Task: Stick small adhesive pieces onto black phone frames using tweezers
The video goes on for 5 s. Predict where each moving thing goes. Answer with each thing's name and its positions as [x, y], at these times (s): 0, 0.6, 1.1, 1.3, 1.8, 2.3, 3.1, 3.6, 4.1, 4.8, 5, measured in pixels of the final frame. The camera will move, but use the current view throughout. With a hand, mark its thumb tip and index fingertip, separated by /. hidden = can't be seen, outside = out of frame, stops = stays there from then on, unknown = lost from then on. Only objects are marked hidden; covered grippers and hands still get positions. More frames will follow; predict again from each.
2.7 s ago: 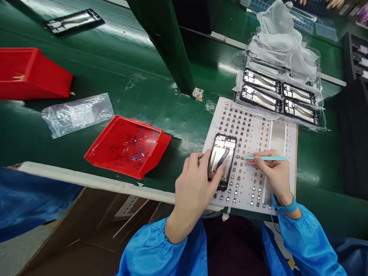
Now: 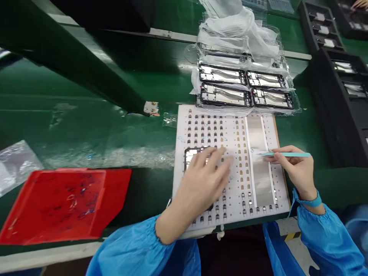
light blue tweezers: [286, 154] [278, 152] [278, 154] [278, 153] [288, 157] [227, 151] [226, 152] [226, 152] [227, 153] [221, 161] [221, 162]
black phone frame: [198, 173] [198, 173] [198, 173] [198, 173] [198, 173] [197, 181] stops
left hand: [224, 168]/[233, 158] [245, 171]/[256, 162] [245, 171]/[256, 161] [245, 171]/[255, 161] [233, 173]/[244, 163] [190, 155]/[198, 149] [189, 159]/[201, 148] stops
right hand: [273, 152]/[272, 151] [267, 152]/[266, 152] [266, 153]/[266, 153] [266, 153]/[266, 152] [267, 157]/[268, 155] [213, 151]/[214, 150] [213, 152]/[214, 151] [212, 151]/[214, 151] [213, 153]/[214, 153] [210, 160]/[206, 158] [210, 160]/[207, 159]

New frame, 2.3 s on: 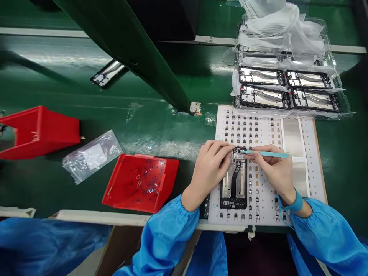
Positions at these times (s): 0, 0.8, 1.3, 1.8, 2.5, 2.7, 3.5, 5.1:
light blue tweezers: [266, 153] [265, 155] [266, 155] [266, 156] [260, 163] [261, 164] [344, 172] hidden
black phone frame: [234, 179] [234, 180] [234, 179] [234, 180] [234, 180] [234, 181] [236, 182] [278, 54]
left hand: [229, 153]/[236, 149] [227, 157]/[238, 148] [227, 157]/[238, 148] [225, 157]/[240, 149] [226, 156]/[239, 148] [226, 156]/[240, 149] [223, 158]/[239, 148] [260, 58]/[258, 50]
right hand: [252, 153]/[252, 151] [252, 153]/[252, 152] [252, 153]/[252, 152] [253, 155]/[253, 154] [250, 160]/[246, 158] [250, 161]/[246, 160] [330, 167]/[321, 160] unknown

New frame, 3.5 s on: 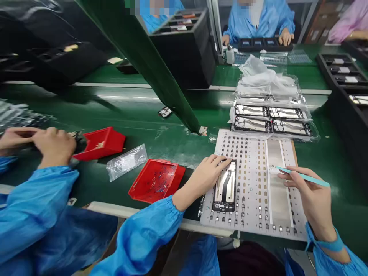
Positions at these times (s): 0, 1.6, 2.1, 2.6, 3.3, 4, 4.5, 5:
light blue tweezers: [301, 176] hidden hidden [328, 188] [321, 185] stops
black phone frame: [225, 186] [258, 97] stops
left hand: [217, 168]/[231, 160] [251, 98]/[250, 93] [238, 105]/[233, 102] [240, 120]/[238, 112] [240, 115]/[236, 110] [258, 112]/[258, 110] [270, 119]/[268, 111] [274, 112]/[271, 107]

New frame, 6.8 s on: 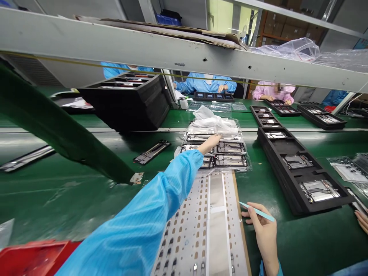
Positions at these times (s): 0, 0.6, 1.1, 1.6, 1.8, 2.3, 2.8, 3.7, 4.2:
light blue tweezers: [258, 212] [258, 213] [258, 214] [256, 214] [255, 213] [189, 206] [192, 206] [178, 231] [166, 227]
black phone frame: [152, 152] [152, 152] [163, 149] [153, 144] [153, 166] [149, 268] [142, 266] [142, 270] [142, 270]
left hand: [225, 136]/[223, 136] [190, 143]/[188, 143] [168, 148]/[162, 144] [165, 152]/[153, 143] [154, 183]/[150, 167] outside/[176, 259] outside/[148, 241] [136, 255]/[139, 253] outside

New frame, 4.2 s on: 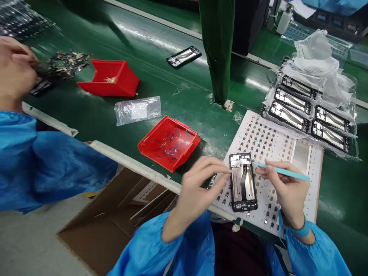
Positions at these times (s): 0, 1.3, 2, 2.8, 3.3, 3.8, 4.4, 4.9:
light blue tweezers: [282, 171] [291, 162] [318, 182] [323, 185] [267, 155] stops
left hand: [224, 171]/[229, 173] [232, 163]/[242, 156] [277, 187]/[291, 182] [278, 189]/[292, 183] [232, 162]/[239, 157] [232, 161]/[241, 154] stops
right hand: [265, 167]/[265, 165] [275, 157]/[275, 157] [307, 177]/[305, 176] [310, 180]/[309, 180] [255, 153]/[255, 153] stops

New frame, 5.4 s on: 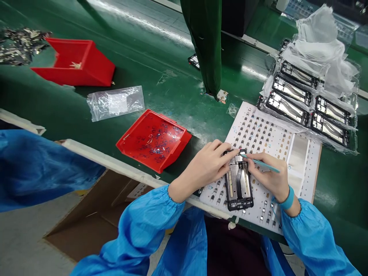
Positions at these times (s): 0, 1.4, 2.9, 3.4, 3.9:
light blue tweezers: [263, 164] [268, 176] hidden [335, 191] [362, 200]
black phone frame: [238, 180] [239, 181] [338, 95] stops
black phone frame: [194, 61] [194, 61] [194, 61] [249, 62] [278, 121]
left hand: [227, 159]/[238, 151] [227, 159]/[240, 150] [325, 102]/[332, 90] [249, 68]/[242, 63] [253, 123]/[269, 107]
right hand: [250, 160]/[246, 159] [257, 168]/[248, 164] unknown

